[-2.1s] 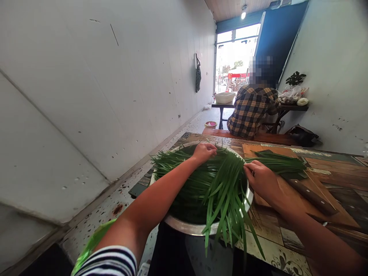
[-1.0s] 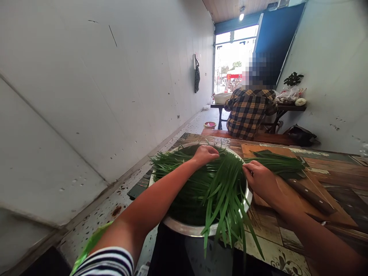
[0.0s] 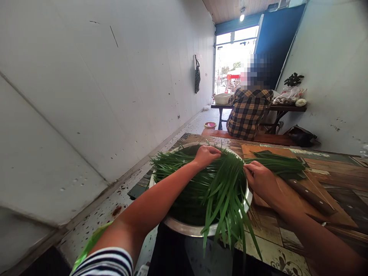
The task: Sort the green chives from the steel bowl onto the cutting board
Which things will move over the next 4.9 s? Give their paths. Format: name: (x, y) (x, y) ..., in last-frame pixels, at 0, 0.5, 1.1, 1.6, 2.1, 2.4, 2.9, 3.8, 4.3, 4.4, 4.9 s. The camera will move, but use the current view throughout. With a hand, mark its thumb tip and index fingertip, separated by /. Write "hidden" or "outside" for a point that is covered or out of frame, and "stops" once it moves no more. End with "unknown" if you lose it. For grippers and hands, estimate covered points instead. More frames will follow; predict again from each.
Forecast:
left hand: (220, 155)/(221, 154) (221, 157)/(225, 155) (217, 159)/(218, 159) (215, 153)/(215, 154) (210, 156)/(215, 152) (218, 153)/(218, 153) (216, 151)/(216, 151) (215, 147)/(214, 146) (220, 156)/(222, 154) stops

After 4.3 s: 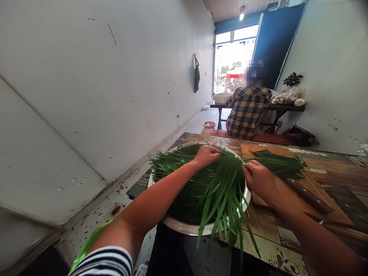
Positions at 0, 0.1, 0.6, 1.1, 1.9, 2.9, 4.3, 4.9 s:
left hand: (219, 155)/(221, 153) (219, 155)/(221, 153) (219, 154)/(221, 153) (222, 156)/(228, 155) (215, 163)/(218, 157) (218, 154)/(220, 153) (212, 159)/(214, 159) (214, 161)/(216, 162)

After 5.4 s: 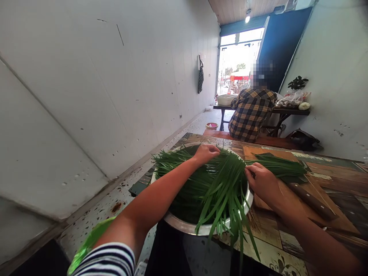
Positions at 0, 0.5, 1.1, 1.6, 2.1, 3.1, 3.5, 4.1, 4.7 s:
bunch of green chives on a bamboo skewer: (227, 187) (227, 187) (227, 187) (227, 187) (227, 187) (227, 188) (227, 187) (230, 179) (239, 174)
left hand: (219, 153)/(220, 153) (221, 153)/(222, 154) (223, 152)/(220, 148) (222, 153)/(221, 155) (223, 153)/(223, 153) (226, 157)/(229, 156) (204, 149)/(207, 151) (222, 149)/(225, 151) (245, 174)/(246, 174)
right hand: (246, 169)/(244, 172) (246, 169)/(244, 172) (246, 169)/(244, 172) (246, 169)/(244, 172) (246, 169)/(243, 172) (246, 169)/(244, 172) (247, 169)/(243, 171) (251, 164)/(248, 165) (260, 158)/(256, 158)

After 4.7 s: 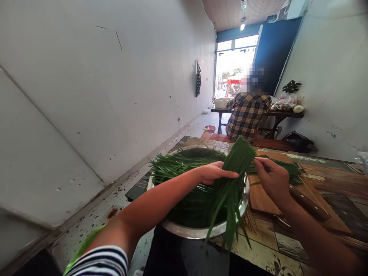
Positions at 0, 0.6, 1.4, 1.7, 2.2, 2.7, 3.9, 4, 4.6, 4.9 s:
bunch of green chives on a bamboo skewer: (235, 176) (219, 197) (219, 193) (219, 192) (218, 189) stops
left hand: (240, 176)/(241, 176) (210, 186)/(203, 186) (216, 168)/(218, 171) (214, 161)/(217, 161) (215, 161)/(218, 159) (215, 161)/(219, 159) (212, 169)/(213, 168) (210, 168)/(213, 168) (214, 160)/(216, 159) (214, 162)/(219, 159)
right hand: (254, 160)/(251, 160) (244, 185)/(254, 196) (241, 182)/(247, 191) (240, 181)/(246, 190) (241, 178)/(241, 185) (240, 178)/(239, 184) (242, 181)/(245, 189) (241, 181)/(245, 190) (241, 180)/(244, 188) (241, 179)/(242, 187)

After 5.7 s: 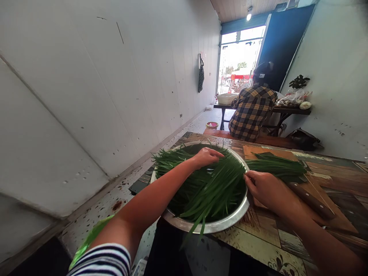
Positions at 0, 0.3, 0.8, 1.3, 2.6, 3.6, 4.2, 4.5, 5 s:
left hand: (218, 160)/(223, 157) (217, 158)/(223, 156) (210, 164)/(214, 165) (214, 156)/(215, 156) (216, 159)/(222, 156) (222, 155)/(222, 155) (222, 156)/(223, 155) (223, 156)/(223, 155) (218, 154)/(218, 156)

